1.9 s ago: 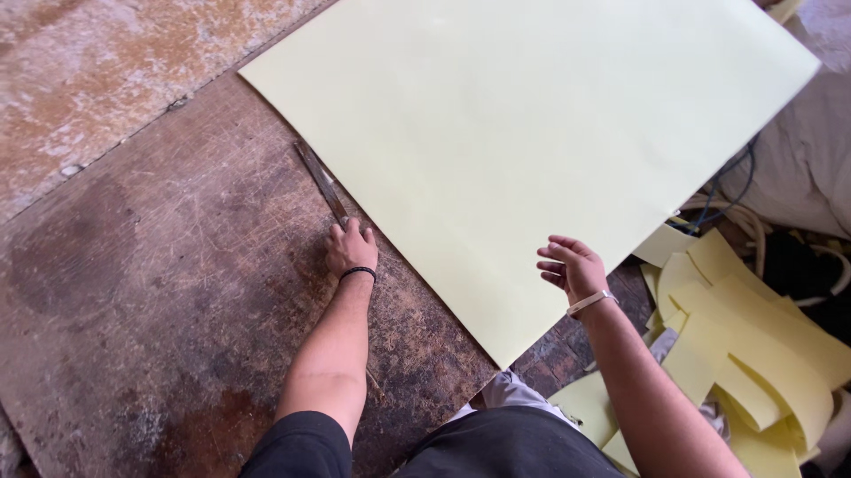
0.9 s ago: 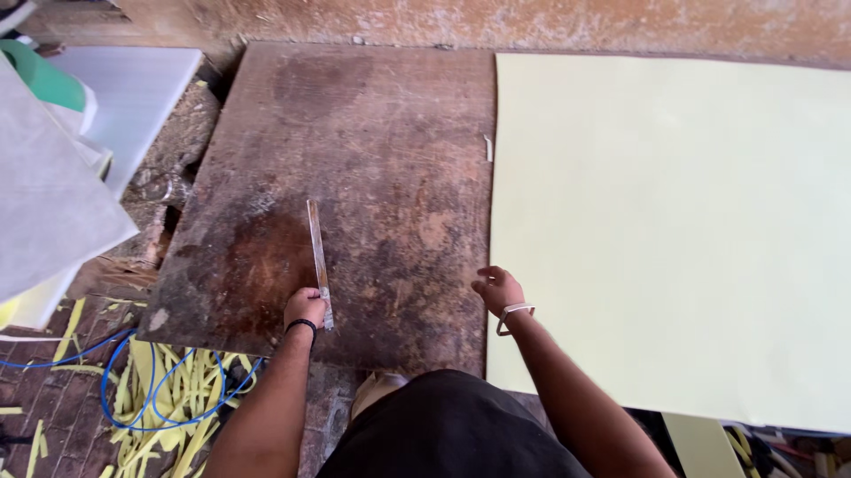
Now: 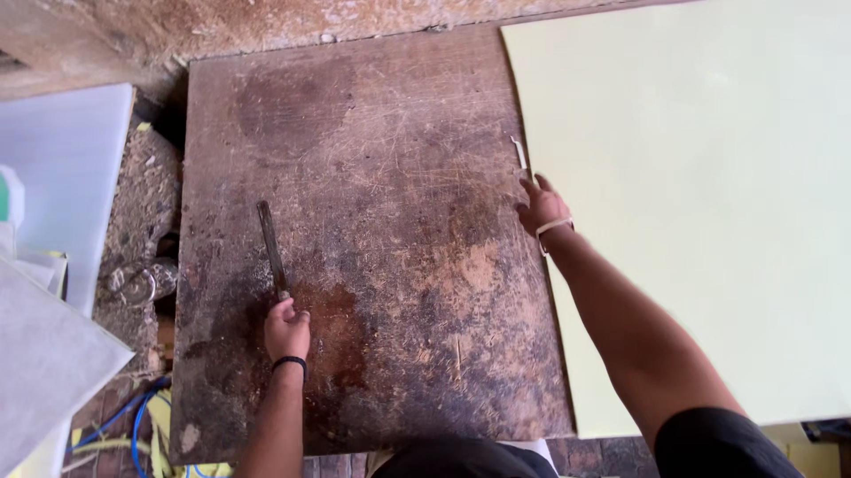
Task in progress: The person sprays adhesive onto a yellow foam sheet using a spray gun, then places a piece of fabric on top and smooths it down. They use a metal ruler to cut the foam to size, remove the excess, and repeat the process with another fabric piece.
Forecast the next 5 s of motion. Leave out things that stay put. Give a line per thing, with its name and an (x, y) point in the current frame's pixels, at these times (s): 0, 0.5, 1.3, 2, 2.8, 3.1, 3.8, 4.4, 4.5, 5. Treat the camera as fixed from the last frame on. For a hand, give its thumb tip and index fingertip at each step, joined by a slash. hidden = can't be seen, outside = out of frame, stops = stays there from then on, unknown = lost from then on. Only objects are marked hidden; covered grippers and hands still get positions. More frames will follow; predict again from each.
large yellow foam sheet: (711, 212) (711, 212) (711, 212) (736, 226) (670, 226) (603, 217) (547, 237) (521, 229) (557, 206) (557, 206)
small thin foam scrap: (519, 151) (511, 156) (679, 410) (662, 403) stops
left hand: (305, 313)/(291, 302) (368, 315)/(367, 309) (453, 279)/(456, 273) (555, 294)/(535, 275) (473, 289)/(462, 287) (383, 296)/(378, 296) (320, 295)/(313, 295) (399, 337)/(399, 312) (458, 379)/(459, 342) (596, 415)/(629, 382)
right hand: (515, 206)/(522, 179) (524, 170)/(512, 168) (696, 418)/(694, 406) (779, 395)/(767, 412) (683, 385)/(717, 386) (598, 383)/(618, 378) (523, 399)/(537, 398) (618, 430)/(633, 429) (630, 434)/(643, 432) outside

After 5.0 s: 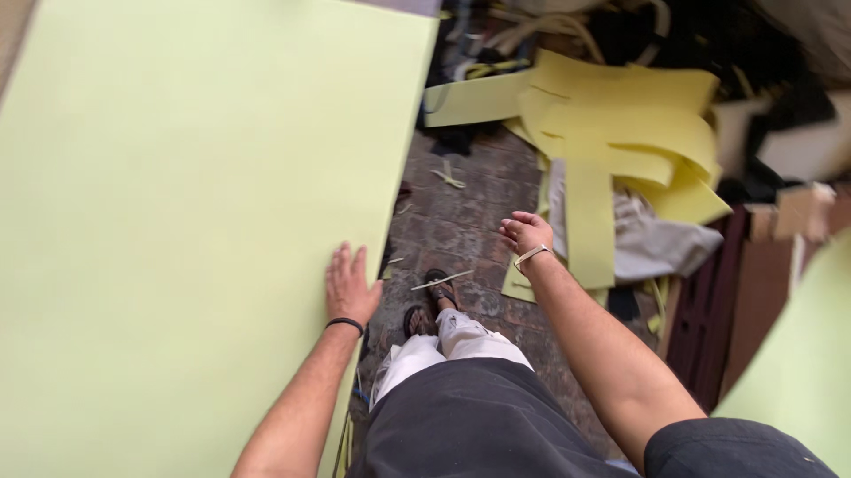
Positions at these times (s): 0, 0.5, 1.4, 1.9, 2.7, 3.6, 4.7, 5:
light grey fabric piece: (632, 236) (632, 236) (632, 236) (621, 215) (770, 62) (171, 320) outside (16, 318)
left hand: (377, 283)/(357, 247) (460, 234)/(454, 202) (594, 268)/(590, 246) (565, 271)/(563, 254) (603, 214)/(585, 173) outside (29, 456)/(25, 447) (107, 421)/(107, 418)
right hand: (507, 222)/(514, 214) (644, 284)/(652, 282) (662, 251)/(664, 238) (670, 236)/(665, 234) (697, 65)/(723, 56) (260, 336)/(233, 274) (128, 255)/(132, 264) (107, 348)/(134, 376)

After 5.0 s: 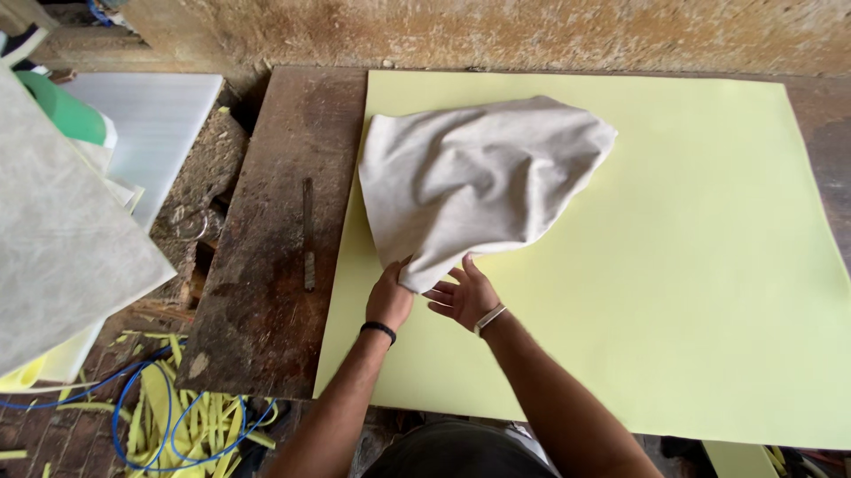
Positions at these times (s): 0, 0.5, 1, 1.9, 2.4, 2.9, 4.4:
light grey fabric piece: (479, 179) (480, 185) (487, 200) (495, 236) (511, 253) (487, 254) (493, 253)
left hand: (413, 269)/(410, 261) (401, 258)/(405, 242) (385, 274)/(393, 267) (358, 319)/(357, 302) (342, 300)/(336, 285) (336, 318)/(325, 322) (414, 332)/(412, 306)
right hand: (468, 252)/(439, 265) (512, 222)/(476, 214) (533, 255)/(513, 258) (621, 335)/(622, 338) (690, 342)/(698, 337) (610, 391)/(619, 391) (607, 385)/(609, 391)

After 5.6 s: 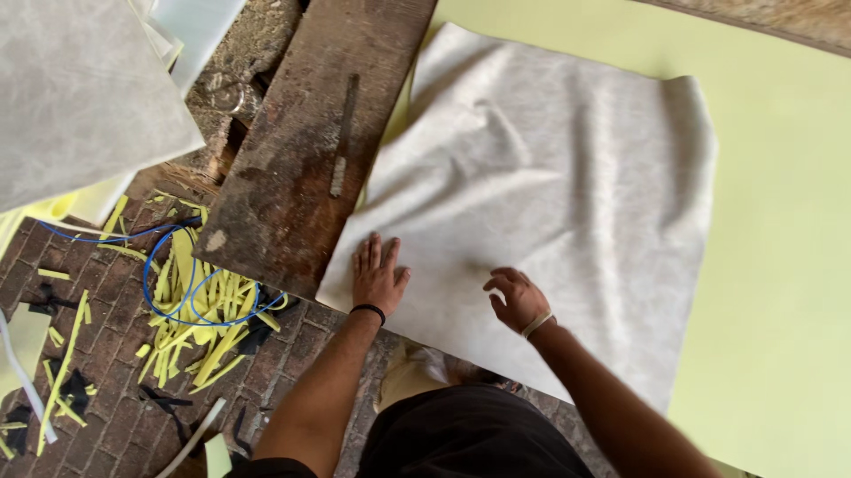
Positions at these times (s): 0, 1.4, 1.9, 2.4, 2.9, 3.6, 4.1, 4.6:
light grey fabric piece: (532, 212) (524, 168) (505, 139) (503, 159) (530, 176) (521, 158) stops
left hand: (409, 269)/(395, 235) (412, 150)/(401, 115) (410, 152)/(398, 118) (451, 96)/(449, 67) (451, 43)/(443, 13) (449, 37)/(442, 9) (491, 73)/(486, 41) (563, 82)/(564, 50)
right hand: (494, 297)/(488, 290) (435, 47)/(443, 7) (428, 3)/outside (438, 19)/(450, 15) (517, 30)/(526, 36) (488, 47)/(514, 24) (496, 56)/(521, 25) (646, 89)/(686, 79)

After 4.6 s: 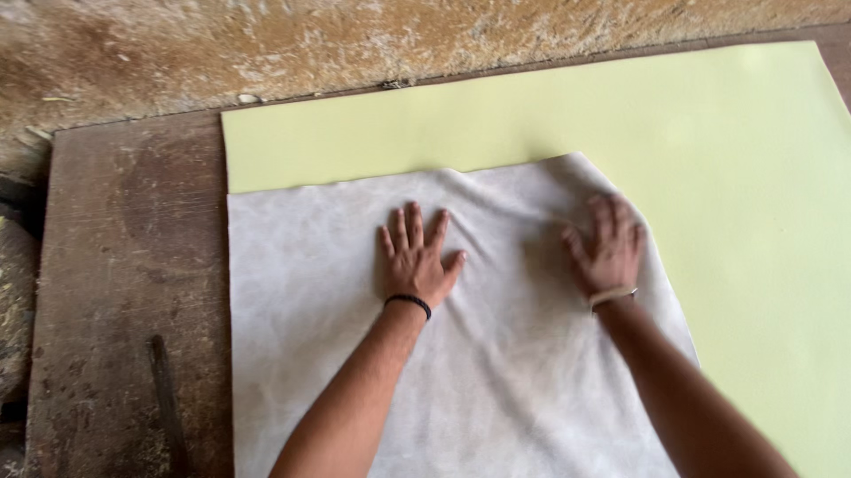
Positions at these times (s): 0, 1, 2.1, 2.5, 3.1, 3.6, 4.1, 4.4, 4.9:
light grey fabric piece: (459, 365) (487, 361) (480, 355) (474, 346) (485, 377) stops
left hand: (462, 253)/(441, 210) (474, 206)/(450, 169) (473, 206)/(450, 169) (470, 205)/(452, 168) (470, 208)/(450, 168) (478, 230)/(456, 186) outside outside outside
right hand: (564, 226)/(600, 193) (601, 202)/(600, 183) (564, 215)/(589, 177) (509, 262)/(522, 216) (495, 363)/(502, 303) (644, 467)/(703, 432) outside outside outside

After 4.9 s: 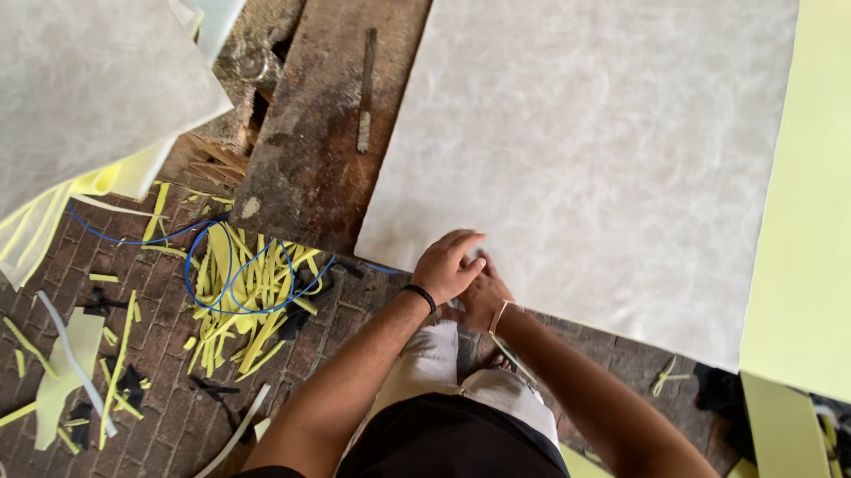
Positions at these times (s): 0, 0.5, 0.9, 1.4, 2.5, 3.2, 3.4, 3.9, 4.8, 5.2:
long metal ruler blade with taped handle: (367, 90) (367, 90) (379, 102) (456, 63) outside outside outside (665, 3) outside outside
left hand: (477, 262)/(477, 240) (427, 226)/(403, 188) (430, 209)/(420, 184) (474, 137)/(473, 104) outside outside outside (625, 14)/outside (776, 7)/outside (815, 6)/outside
right hand: (442, 315)/(440, 274) (427, 183)/(426, 172) (358, 152)/(366, 140) (467, 87)/(462, 75) outside outside outside outside outside outside

